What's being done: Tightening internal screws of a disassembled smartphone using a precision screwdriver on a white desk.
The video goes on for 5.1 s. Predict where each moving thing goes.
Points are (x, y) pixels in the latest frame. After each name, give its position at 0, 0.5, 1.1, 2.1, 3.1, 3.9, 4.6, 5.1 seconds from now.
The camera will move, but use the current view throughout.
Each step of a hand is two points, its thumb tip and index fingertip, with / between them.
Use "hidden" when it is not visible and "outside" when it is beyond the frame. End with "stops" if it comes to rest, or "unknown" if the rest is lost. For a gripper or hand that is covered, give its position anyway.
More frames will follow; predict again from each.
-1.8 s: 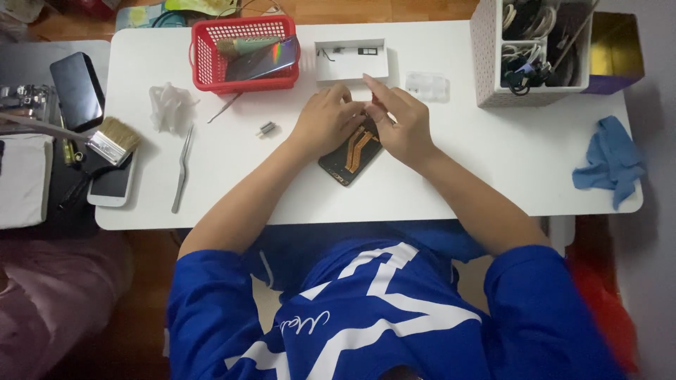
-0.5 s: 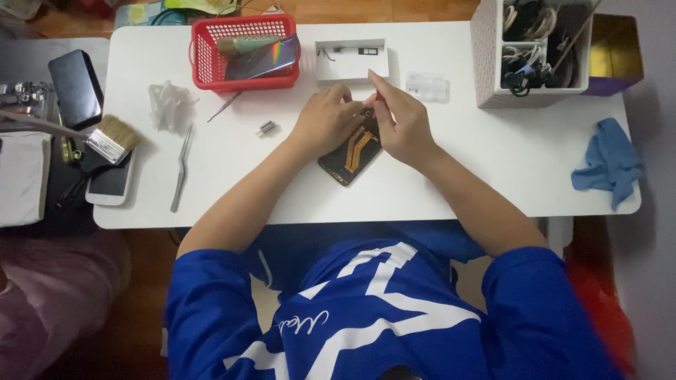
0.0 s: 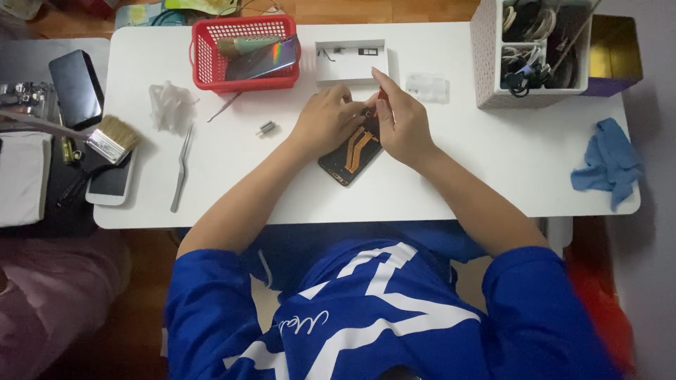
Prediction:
red precision screwdriver: (380, 96) (382, 96) (386, 92) (412, 78) (452, 61) (390, 93) (388, 93) (378, 103)
left hand: (362, 116)/(366, 104) (362, 118)/(364, 106) (364, 118)/(365, 106) (361, 117)/(366, 104) (361, 117)/(366, 105) (361, 128)/(365, 120) stops
right hand: (379, 100)/(375, 73) (374, 101)/(378, 70) (378, 98)/(385, 64) (417, 63)/(429, 35) (462, 46)/(473, 21) (384, 90)/(391, 65) (381, 90)/(386, 67) (376, 93)/(372, 75)

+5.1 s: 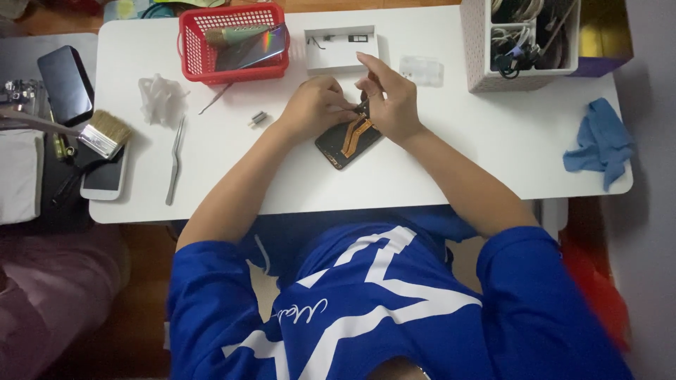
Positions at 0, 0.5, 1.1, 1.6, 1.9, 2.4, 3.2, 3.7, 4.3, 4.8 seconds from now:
right hand: (365, 77)/(361, 59) (375, 73)/(367, 48) (363, 81)/(361, 54) (362, 82)/(362, 57) (374, 76)/(368, 49) (369, 75)/(367, 49) (376, 72)/(372, 44) (362, 79)/(364, 53) (368, 76)/(367, 54) (373, 72)/(378, 45)

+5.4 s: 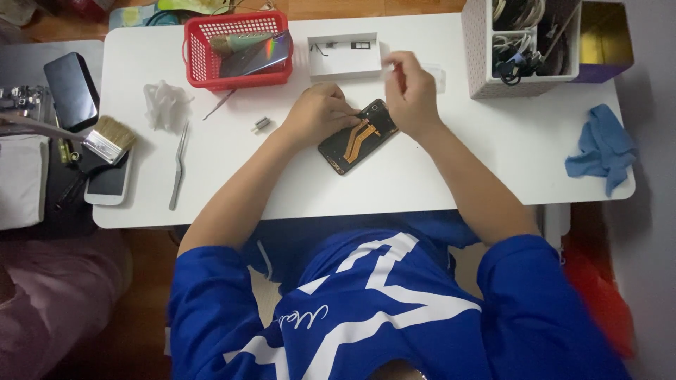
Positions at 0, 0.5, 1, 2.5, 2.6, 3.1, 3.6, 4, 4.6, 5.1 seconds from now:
opened black smartphone with orange flex cables: (357, 137) (357, 137) (355, 136) (359, 134) (358, 135) (354, 129) (343, 128) (346, 95) (341, 100) (343, 137)
red precision screwdriver: (399, 78) hidden hidden (418, 66) (420, 65) (399, 90) (394, 95) (393, 86) (393, 89) (393, 92)
left hand: (357, 121)/(357, 113) (355, 118)/(353, 110) (355, 117)/(352, 110) (357, 120)/(359, 111) (357, 119)/(358, 111) (346, 109)/(337, 109) (335, 114)/(329, 109) (322, 81)/(328, 77) (327, 70)/(321, 57) (357, 119)/(345, 106)
right hand: (392, 72)/(383, 65) (364, 110)/(370, 111) (366, 109)/(372, 113) (413, 68)/(415, 72) (415, 66)/(415, 71) (393, 96)/(391, 97) (383, 99)/(381, 101) (371, 85)/(374, 82) (370, 123)/(374, 129) (381, 90)/(377, 81)

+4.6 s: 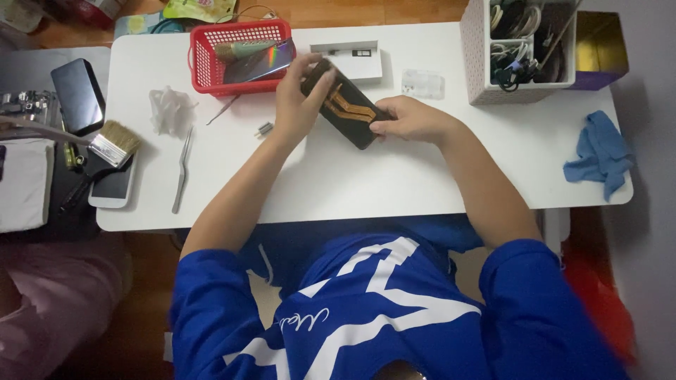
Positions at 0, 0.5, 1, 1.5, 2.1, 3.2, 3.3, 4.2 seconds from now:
opened black smartphone with orange flex cables: (344, 103) (345, 140) (347, 140) (349, 135) (348, 136) (347, 136) stops
left hand: (330, 75)/(325, 63) (359, 123)/(347, 110) (365, 161)/(361, 117) (366, 156)/(365, 114) (365, 156)/(366, 113) (379, 136)/(368, 107) (395, 127)/(392, 116) (495, 191)/(548, 217)
right hand: (372, 127)/(376, 133) (382, 95)/(379, 87) (397, 73)/(394, 67) (395, 73)/(393, 69) (392, 77)/(388, 69) (383, 82)/(383, 57) (381, 83)/(381, 58) (381, 86)/(380, 66)

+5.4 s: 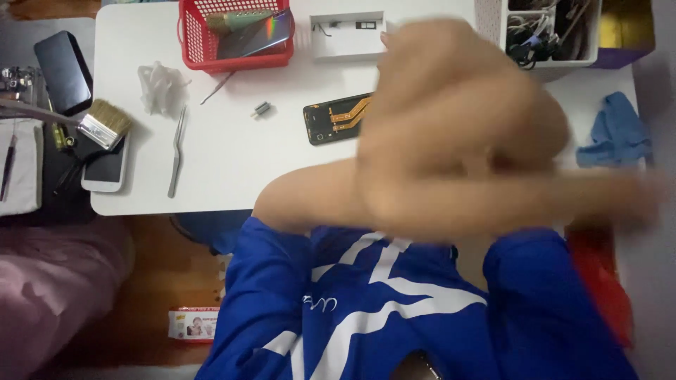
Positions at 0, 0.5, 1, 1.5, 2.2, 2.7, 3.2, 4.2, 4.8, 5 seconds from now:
left hand: (584, 132)/(673, 176) (537, 97)/(526, 88) (424, 119)/(426, 106) (367, 92)/(366, 91) (366, 90)/(372, 92) stops
right hand: (388, 65)/(389, 40) (403, 63)/(403, 63) (406, 63)/(403, 86) (392, 59)/(386, 42) (395, 55)/(394, 30) (389, 59)/(392, 38) (400, 56)/(403, 29) (395, 59)/(393, 27) (390, 61)/(392, 35) (403, 53)/(403, 24)

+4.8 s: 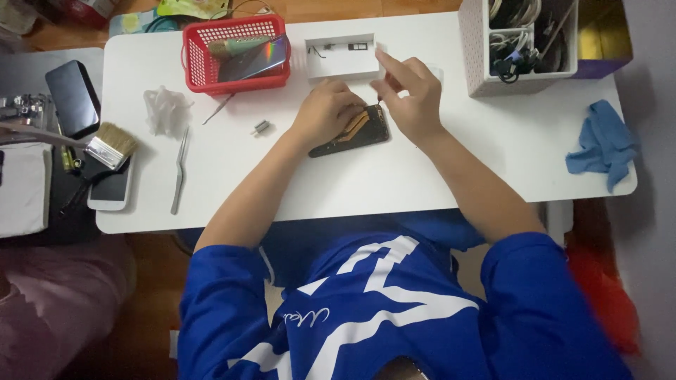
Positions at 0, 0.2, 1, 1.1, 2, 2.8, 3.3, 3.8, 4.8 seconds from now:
right hand: (377, 78)/(378, 54) (389, 70)/(387, 45) (380, 94)/(380, 93) (380, 97)/(382, 102) (377, 98)/(382, 106) (377, 100)/(384, 105) (379, 100)/(385, 105) (407, 92)/(398, 92) (418, 58)/(411, 59)

